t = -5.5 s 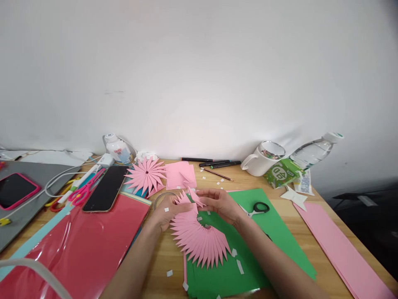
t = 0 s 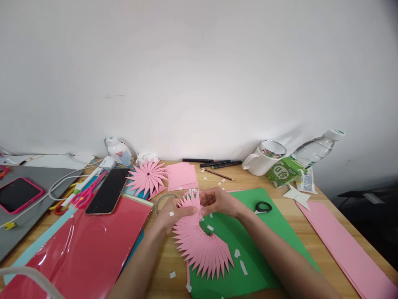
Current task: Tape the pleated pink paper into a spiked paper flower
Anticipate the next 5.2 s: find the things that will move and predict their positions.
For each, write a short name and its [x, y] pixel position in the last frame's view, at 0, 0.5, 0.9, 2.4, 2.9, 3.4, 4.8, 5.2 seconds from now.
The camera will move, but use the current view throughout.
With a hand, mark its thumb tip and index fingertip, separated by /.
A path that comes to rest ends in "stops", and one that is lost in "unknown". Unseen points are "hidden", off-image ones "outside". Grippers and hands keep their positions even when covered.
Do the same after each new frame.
small folded pink paper petal: [198, 201] [197, 200] [197, 201] [212, 202] [204, 208] [201, 205] [200, 206] hidden
left hand: [201, 210]/[199, 208] [201, 209]/[198, 209] [203, 211]/[199, 210] [202, 215]/[199, 210] [203, 217]/[197, 215] [201, 216]/[194, 216] [201, 213]/[194, 216] [200, 205]/[190, 211]
right hand: [202, 217]/[200, 207] [200, 217]/[200, 209] [199, 218]/[201, 208] [211, 190]/[211, 190] [202, 211]/[205, 208] [200, 214]/[204, 207] [199, 225]/[201, 213] [198, 224]/[204, 213]

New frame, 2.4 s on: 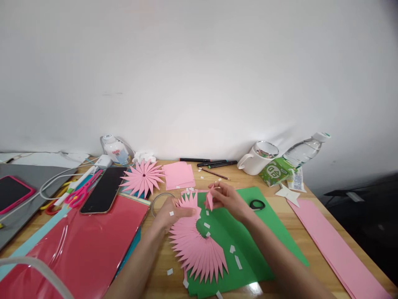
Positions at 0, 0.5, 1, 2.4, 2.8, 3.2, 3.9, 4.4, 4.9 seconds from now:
small folded pink paper petal: [210, 200] [201, 205] [199, 203] [198, 204] hidden hidden hidden hidden hidden
left hand: [199, 212]/[197, 208] [200, 214]/[194, 212] [199, 214]/[192, 214] [198, 210]/[192, 214] [197, 203]/[188, 209] [199, 203]/[185, 211] [194, 199]/[189, 205] stops
right hand: [209, 189]/[209, 188] [200, 209]/[202, 206] [198, 211]/[201, 206] [197, 222]/[198, 211] [196, 221]/[201, 210] [195, 221]/[201, 212] [197, 217]/[201, 210] [198, 220]/[202, 217] [198, 220]/[205, 220]

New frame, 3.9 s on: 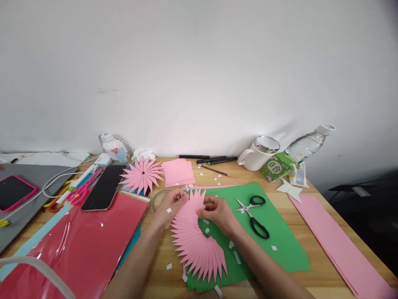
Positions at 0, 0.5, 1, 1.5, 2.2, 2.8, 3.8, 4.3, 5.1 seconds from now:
pleated pink spiked paper fan: [193, 238] [192, 240] [192, 241] [190, 241] [190, 242] [191, 243] [204, 246] [206, 242] [202, 236]
left hand: [191, 196]/[186, 202] [192, 197]/[186, 203] [192, 197]/[185, 203] [191, 196]/[185, 201] [191, 196]/[185, 195] [190, 196]/[186, 195] [206, 260]/[206, 216] [214, 263]/[208, 209] [211, 242]/[213, 214]
right hand: [194, 214]/[199, 207] [196, 216]/[200, 214] [195, 216]/[203, 216] [194, 220]/[201, 216] [196, 216]/[196, 218] [192, 220]/[199, 212] [196, 219]/[203, 208] [198, 220]/[206, 209] [216, 262]/[213, 242]

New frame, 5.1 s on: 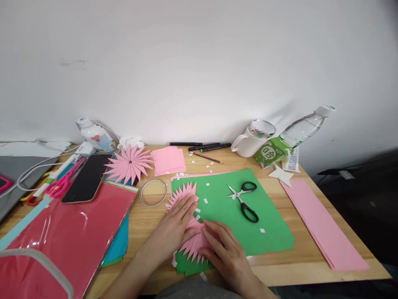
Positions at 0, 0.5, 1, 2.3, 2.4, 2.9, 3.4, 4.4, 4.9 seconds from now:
left hand: [199, 229]/[201, 202] [198, 228]/[202, 202] [197, 224]/[201, 204] [200, 225]/[200, 198] [200, 225]/[199, 197] [200, 223]/[198, 194] [200, 222]/[201, 201] [196, 221]/[188, 189] [197, 220]/[185, 187]
right hand: [204, 248]/[200, 229] [198, 261]/[195, 235] [205, 253]/[195, 236] [210, 251]/[196, 241] [210, 248]/[197, 241] [209, 248]/[196, 237] [209, 246]/[197, 237] [208, 226]/[209, 229] [209, 224]/[190, 215]

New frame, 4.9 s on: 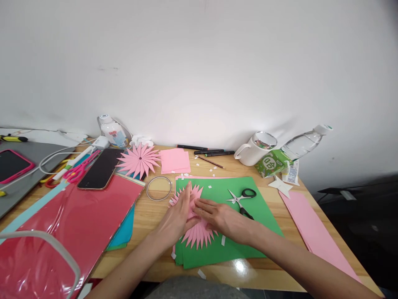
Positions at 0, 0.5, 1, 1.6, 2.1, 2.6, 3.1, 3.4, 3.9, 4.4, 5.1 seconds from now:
pleated pink spiked paper fan: [195, 221] [194, 220] [188, 218] [194, 221] [195, 221] [194, 223] [193, 224] [193, 222] [195, 220] [194, 221] [194, 209]
left hand: [197, 218]/[190, 184] [199, 217]/[186, 181] [160, 187]/[154, 178] [193, 227]/[195, 226] [192, 221]/[196, 225] [191, 224]/[193, 226] [184, 223]/[195, 221] [189, 230]/[191, 195] [189, 234]/[197, 202] [191, 237]/[193, 211] [182, 208]/[179, 186]
right hand: [209, 222]/[192, 212] [208, 222]/[187, 213] [209, 220]/[188, 215] [209, 225]/[187, 209] [209, 224]/[189, 193] [210, 225]/[189, 195] [205, 222]/[192, 191] [210, 206]/[208, 196] [195, 195]/[197, 191] [189, 199]/[192, 199] [195, 191]/[197, 188]

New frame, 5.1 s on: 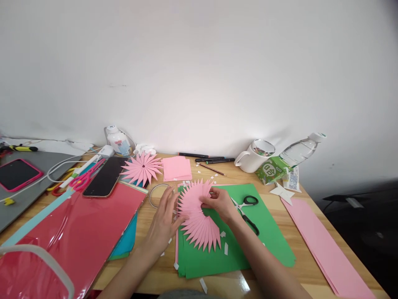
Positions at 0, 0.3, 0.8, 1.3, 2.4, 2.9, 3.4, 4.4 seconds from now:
left hand: [185, 215]/[182, 193] [190, 220]/[187, 193] [189, 219]/[183, 193] [194, 202]/[181, 184] [197, 193]/[196, 189] [197, 194]/[195, 191] [196, 194]/[194, 194] [193, 195]/[190, 185]

